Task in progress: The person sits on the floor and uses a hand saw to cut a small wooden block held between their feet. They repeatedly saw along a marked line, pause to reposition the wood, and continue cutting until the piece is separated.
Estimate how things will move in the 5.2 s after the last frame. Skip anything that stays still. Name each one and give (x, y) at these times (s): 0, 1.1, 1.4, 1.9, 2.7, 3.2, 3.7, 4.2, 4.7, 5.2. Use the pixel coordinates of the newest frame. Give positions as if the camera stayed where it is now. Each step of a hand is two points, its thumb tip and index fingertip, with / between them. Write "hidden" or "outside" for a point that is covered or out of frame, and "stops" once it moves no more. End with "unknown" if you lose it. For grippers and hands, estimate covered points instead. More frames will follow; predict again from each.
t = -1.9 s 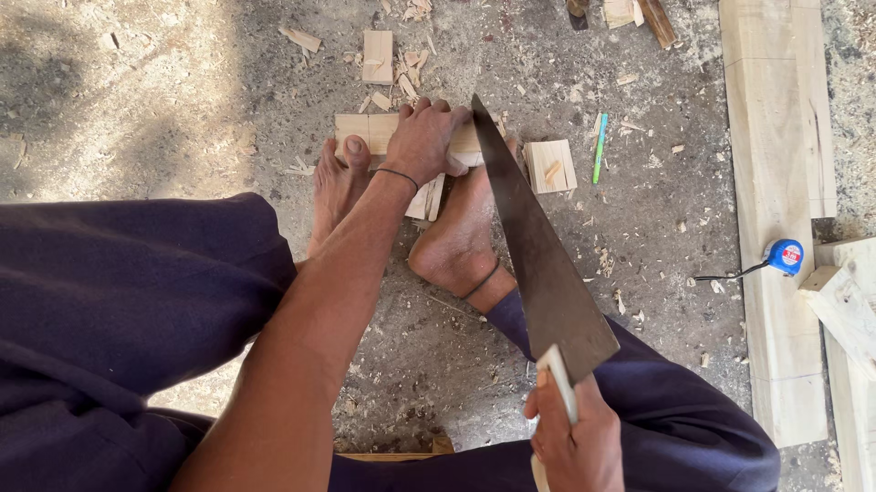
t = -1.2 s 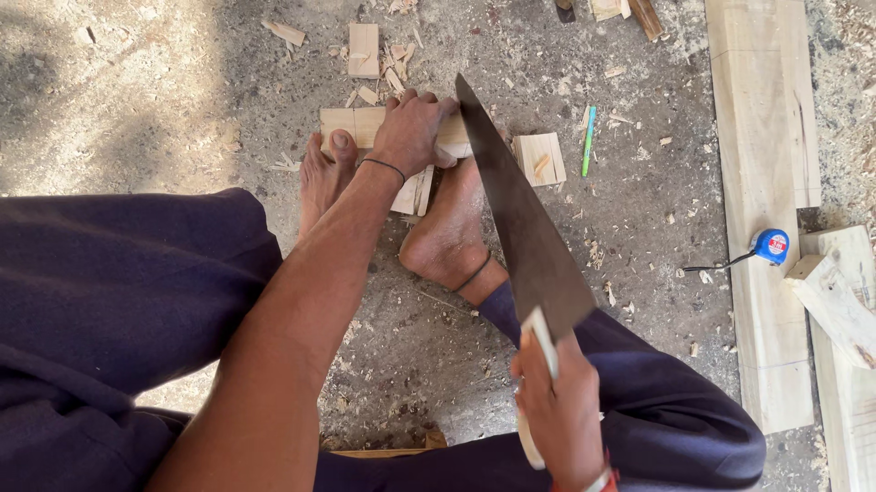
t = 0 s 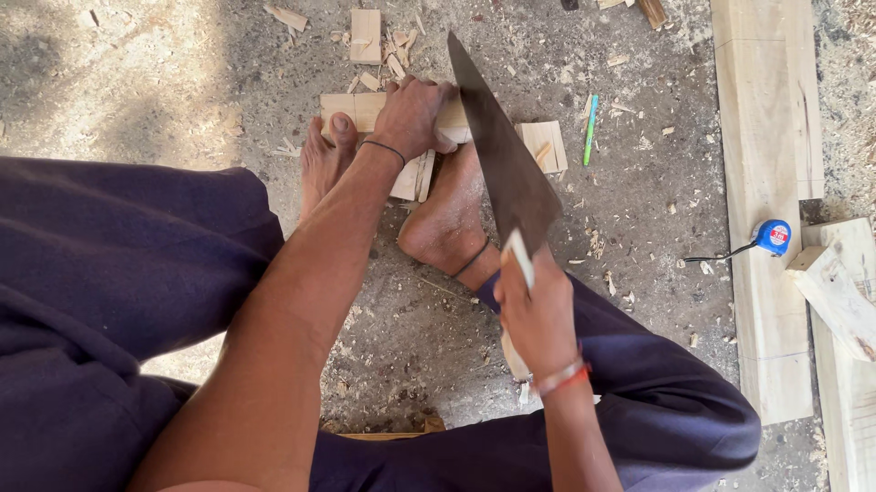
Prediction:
hand saw with white handle: (509, 184) (510, 187) (542, 248) (556, 285) (499, 153) (508, 166) (521, 197) (533, 240) (546, 278) (549, 296)
right hand: (511, 264)/(508, 275) (509, 263)/(506, 278) (548, 345)/(542, 340) (566, 380)/(568, 376) (500, 229)/(501, 254) (505, 243)/(506, 253) (509, 272)/(509, 260) (533, 314)/(527, 316) (544, 366)/(541, 349) (550, 400)/(546, 387)

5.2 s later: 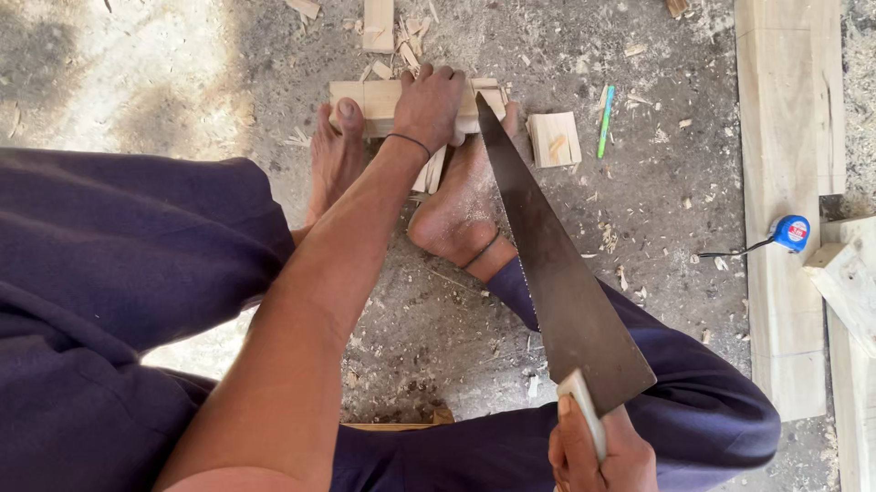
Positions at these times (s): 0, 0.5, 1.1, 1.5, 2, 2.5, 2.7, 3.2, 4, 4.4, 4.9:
hand saw with white handle: (560, 290) (547, 264) (516, 157) (557, 260) (558, 278) (548, 264) (544, 238) (557, 287) (611, 307) (624, 254) (570, 246)
left hand: (452, 140)/(455, 85) (453, 142)/(456, 85) (452, 134)/(453, 80) (452, 140)/(455, 89) (450, 141)/(454, 90) (451, 144)/(455, 94) (450, 142)/(453, 89) (452, 141)/(454, 93) (454, 141)/(453, 87) (443, 116)/(469, 57) (450, 124)/(459, 79)
right hand: (559, 394)/(555, 381) (537, 357)/(534, 348) (520, 247)/(515, 255) (563, 351)/(560, 336) (563, 383)/(561, 360) (553, 373)/(553, 350) (547, 333)/(544, 317) (563, 391)/(573, 362) (618, 409)/(613, 390) (622, 380)/(608, 363) (569, 357)/(559, 340)

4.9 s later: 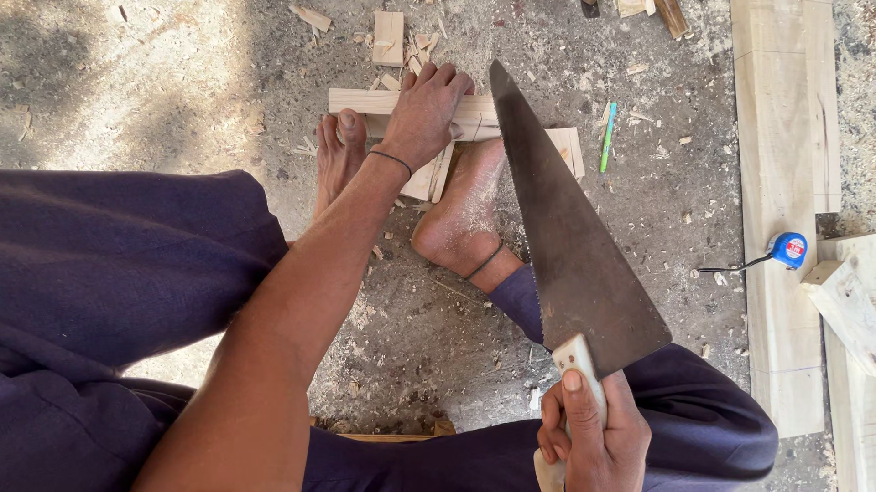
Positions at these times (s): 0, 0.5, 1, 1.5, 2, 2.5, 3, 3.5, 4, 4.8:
hand saw with white handle: (575, 260) (574, 250) (556, 239) (564, 250) (525, 177) (517, 162) (534, 202) (584, 310) (620, 268) (564, 234)
left hand: (455, 136)/(465, 93) (472, 121)/(465, 106) (465, 156)/(460, 83) (456, 163)/(453, 91) (452, 152)/(452, 91) (451, 149)/(452, 94) (452, 151)/(457, 96) (454, 155)/(457, 98) (459, 141)/(454, 109) (468, 154)/(470, 91)
right hand: (574, 369)/(562, 353) (573, 367)/(565, 352) (561, 341)/(551, 326) (578, 353)/(567, 336) (531, 273)/(523, 275) (515, 237)/(512, 251) (538, 289)/(529, 282) (629, 412)/(631, 393) (626, 397)/(615, 376) (566, 339)/(554, 326)

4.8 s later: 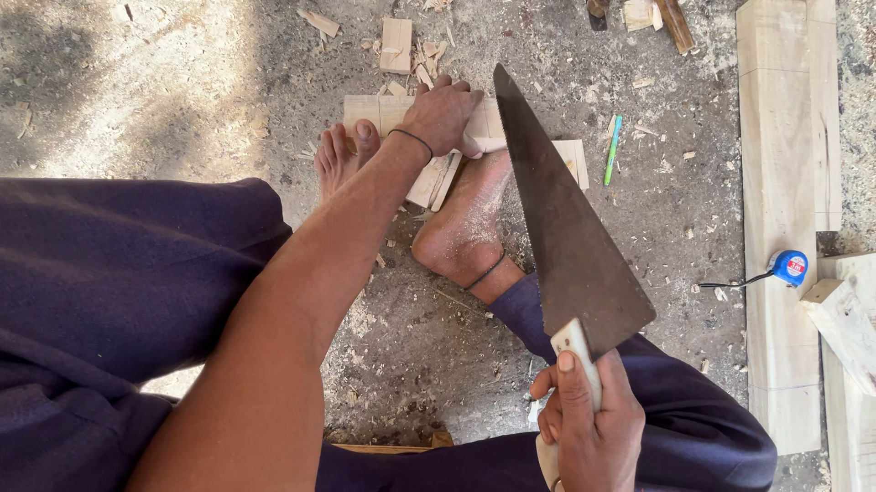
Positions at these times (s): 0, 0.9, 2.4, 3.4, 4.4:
hand saw with white handle: (569, 249) (543, 229) (530, 171) (527, 165) (545, 221)
right hand: (569, 355)/(557, 341) (542, 318)/(531, 314) (530, 261)/(522, 267) (524, 248)/(517, 257) (537, 307)/(531, 307)

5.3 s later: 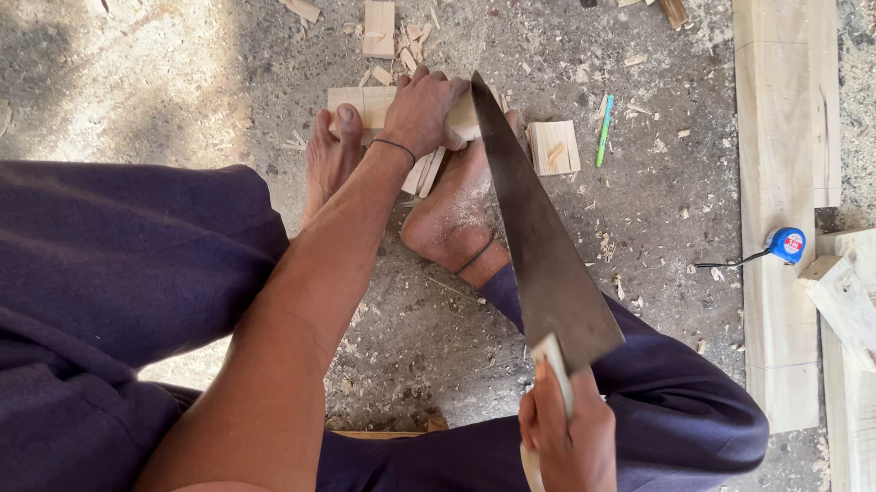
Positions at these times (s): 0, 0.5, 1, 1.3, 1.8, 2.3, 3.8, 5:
hand saw with white handle: (546, 260) (533, 231) (516, 188) (551, 288) (570, 278) (555, 261) (521, 161) (526, 201)
left hand: (451, 148)/(462, 87) (452, 146)/(461, 86) (448, 145)/(459, 86) (451, 141)/(451, 83) (447, 134)/(448, 81) (445, 113)/(445, 81) (443, 118)/(448, 78) (444, 134)/(448, 86)
right hand: (539, 360)/(532, 350) (526, 323)/(526, 338) (514, 282)/(506, 277) (553, 405)/(547, 378) (580, 386)/(581, 351) (568, 368)/(563, 340) (519, 256)/(515, 267) (528, 300)/(524, 302)

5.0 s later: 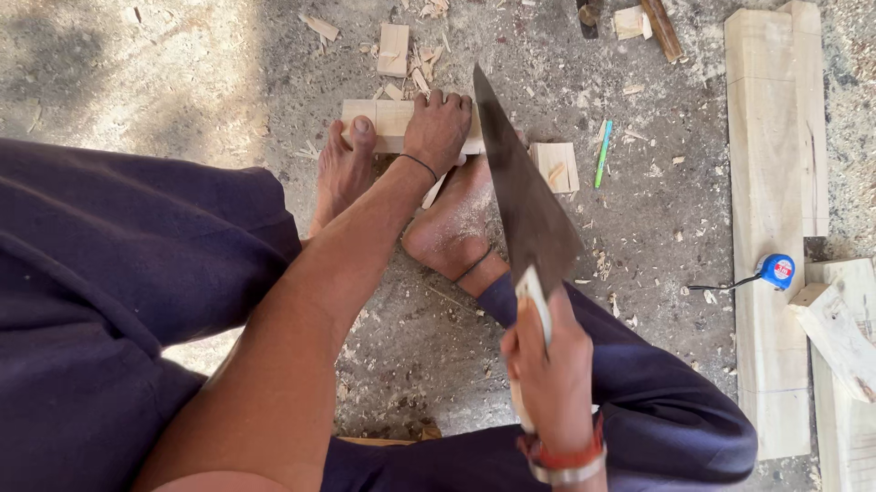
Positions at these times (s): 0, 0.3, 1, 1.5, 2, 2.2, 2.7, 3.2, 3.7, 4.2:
hand saw with white handle: (527, 216) (546, 250) (522, 175) (537, 222) (549, 280) (515, 167) (560, 298) (520, 182) (525, 206) (568, 299)
right hand: (526, 311)/(523, 314) (543, 337)/(538, 326) (513, 241)/(509, 252) (533, 305)/(528, 303) (540, 377)/(539, 359) (513, 256)/(510, 262) (566, 416)/(571, 385) (518, 265)/(515, 273) (524, 293)/(528, 303) (567, 412)/(569, 396)

